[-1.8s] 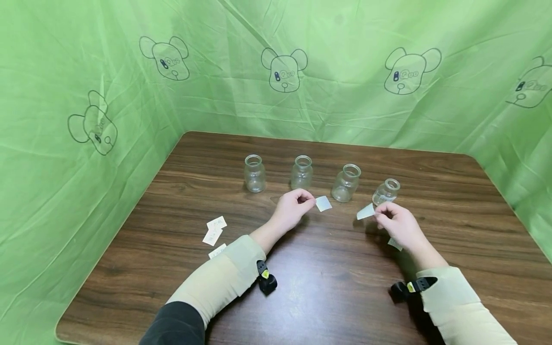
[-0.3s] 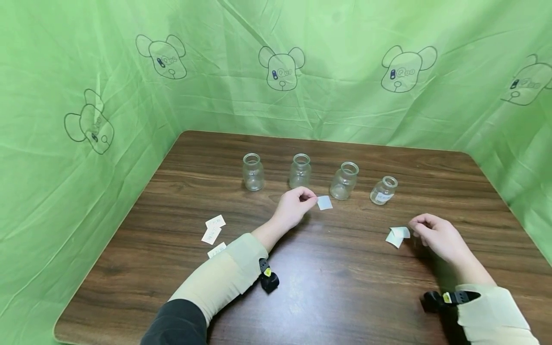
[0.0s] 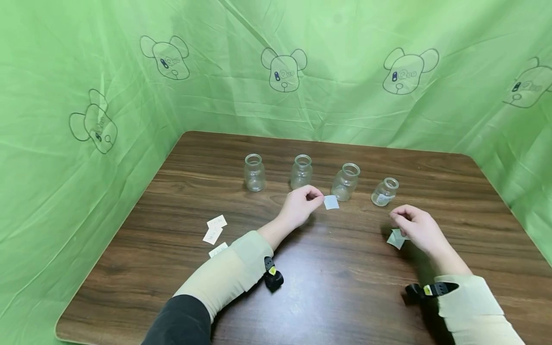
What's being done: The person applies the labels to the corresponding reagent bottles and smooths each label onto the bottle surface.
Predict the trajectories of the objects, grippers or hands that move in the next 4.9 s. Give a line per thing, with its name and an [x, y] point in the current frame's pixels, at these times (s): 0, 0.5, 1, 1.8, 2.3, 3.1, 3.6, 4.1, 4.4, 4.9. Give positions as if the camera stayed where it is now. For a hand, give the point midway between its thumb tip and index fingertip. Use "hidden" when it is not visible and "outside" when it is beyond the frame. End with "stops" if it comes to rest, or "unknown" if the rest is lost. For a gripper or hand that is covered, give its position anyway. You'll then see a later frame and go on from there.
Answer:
white handwritten label: [331, 202] [338, 204] [340, 203] [339, 200] [337, 197] [338, 207] [340, 201] [342, 200] [344, 198] [344, 196]
left hand: [322, 199] [331, 202] [336, 207] [333, 205] [332, 203] [333, 208] [335, 205] [335, 201] [336, 198] [337, 195]
right hand: [393, 217] [347, 212] [339, 208] [343, 208] [342, 206] [341, 204] [345, 199] [348, 202] stops

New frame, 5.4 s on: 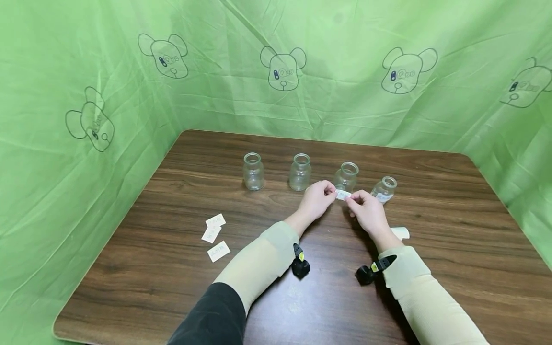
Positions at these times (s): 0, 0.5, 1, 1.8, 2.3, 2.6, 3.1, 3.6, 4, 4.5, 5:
left hand: [336, 193] [335, 191] [335, 190] [338, 179] [335, 180] [331, 182] [336, 184] [338, 181] stops
right hand: [348, 201] [349, 198] [349, 196] [351, 181] stops

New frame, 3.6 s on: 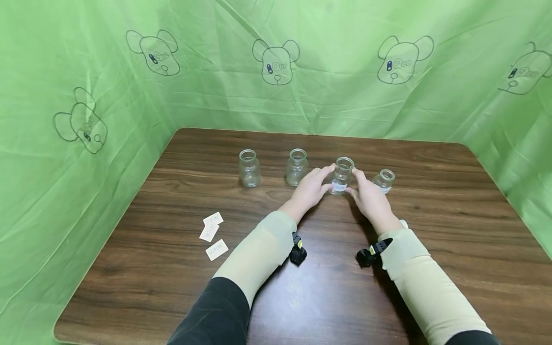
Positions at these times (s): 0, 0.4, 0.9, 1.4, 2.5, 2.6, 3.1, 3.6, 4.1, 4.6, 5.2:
left hand: [335, 176] [333, 173] [333, 172] [334, 173] [320, 184] [317, 183] [289, 185] [264, 187] [238, 200] [231, 222] [228, 234]
right hand: [350, 180] [350, 177] [350, 176] [349, 178] [357, 183] [357, 184] [358, 191] [360, 197] [366, 203] stops

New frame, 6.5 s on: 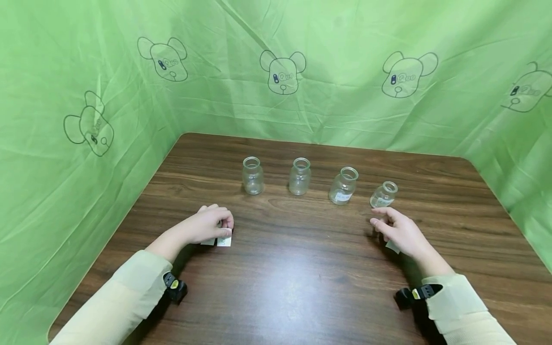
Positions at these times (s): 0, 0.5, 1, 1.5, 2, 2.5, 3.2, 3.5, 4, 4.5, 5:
white handwritten label: [224, 238] [235, 225] [253, 219] [266, 213] [285, 207] [302, 205] [315, 207] [317, 207] [322, 210] [324, 215] [336, 213]
left hand: [227, 235] [235, 221] [252, 213] [263, 207] [279, 200] [296, 199] [309, 203] [315, 205] [323, 206] [323, 210] [323, 213]
right hand: [372, 216] [370, 216] [361, 212] [353, 211] [338, 208] [325, 209] [320, 209] [318, 210] [321, 210] [324, 211] [341, 213]

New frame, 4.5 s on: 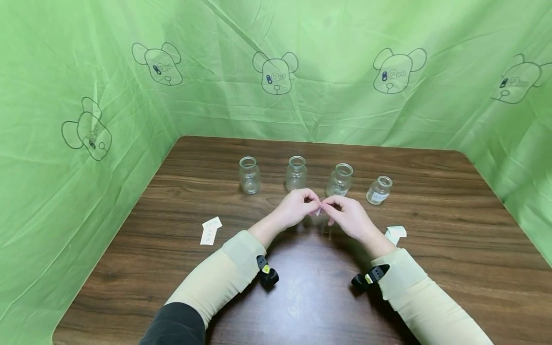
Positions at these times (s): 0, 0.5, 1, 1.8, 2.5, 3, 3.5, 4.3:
white handwritten label: [318, 210] [329, 207] [340, 204] [344, 196] [340, 193] [338, 194] [334, 197] [330, 203]
pale blue backing paper: hidden [324, 203] [325, 206] [336, 208] [363, 225] [356, 230] stops
left hand: [319, 206] [319, 209] [316, 205] [332, 213] [361, 228] [348, 221] [327, 206] [323, 205]
right hand: [320, 207] [337, 208] [351, 206] [358, 198] [353, 193] [352, 196] [347, 198] [340, 203]

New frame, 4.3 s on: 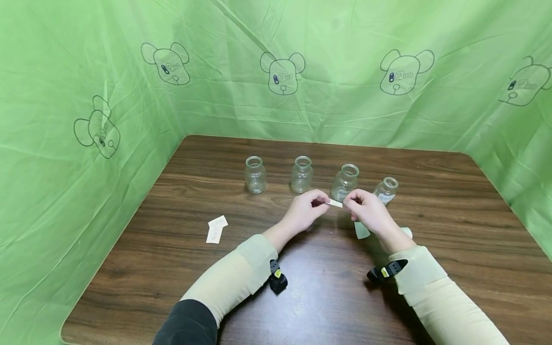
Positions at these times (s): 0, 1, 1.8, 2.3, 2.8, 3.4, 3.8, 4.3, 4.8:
white handwritten label: [336, 203] [323, 196] [305, 189] [301, 187] stops
left hand: [328, 205] [315, 197] [299, 188] [294, 186] [294, 185] [294, 184] [294, 184] [289, 180] [296, 172]
right hand: [346, 204] [329, 199] [313, 192] [308, 191] [308, 189] [309, 188] [308, 187] [309, 180] [305, 173]

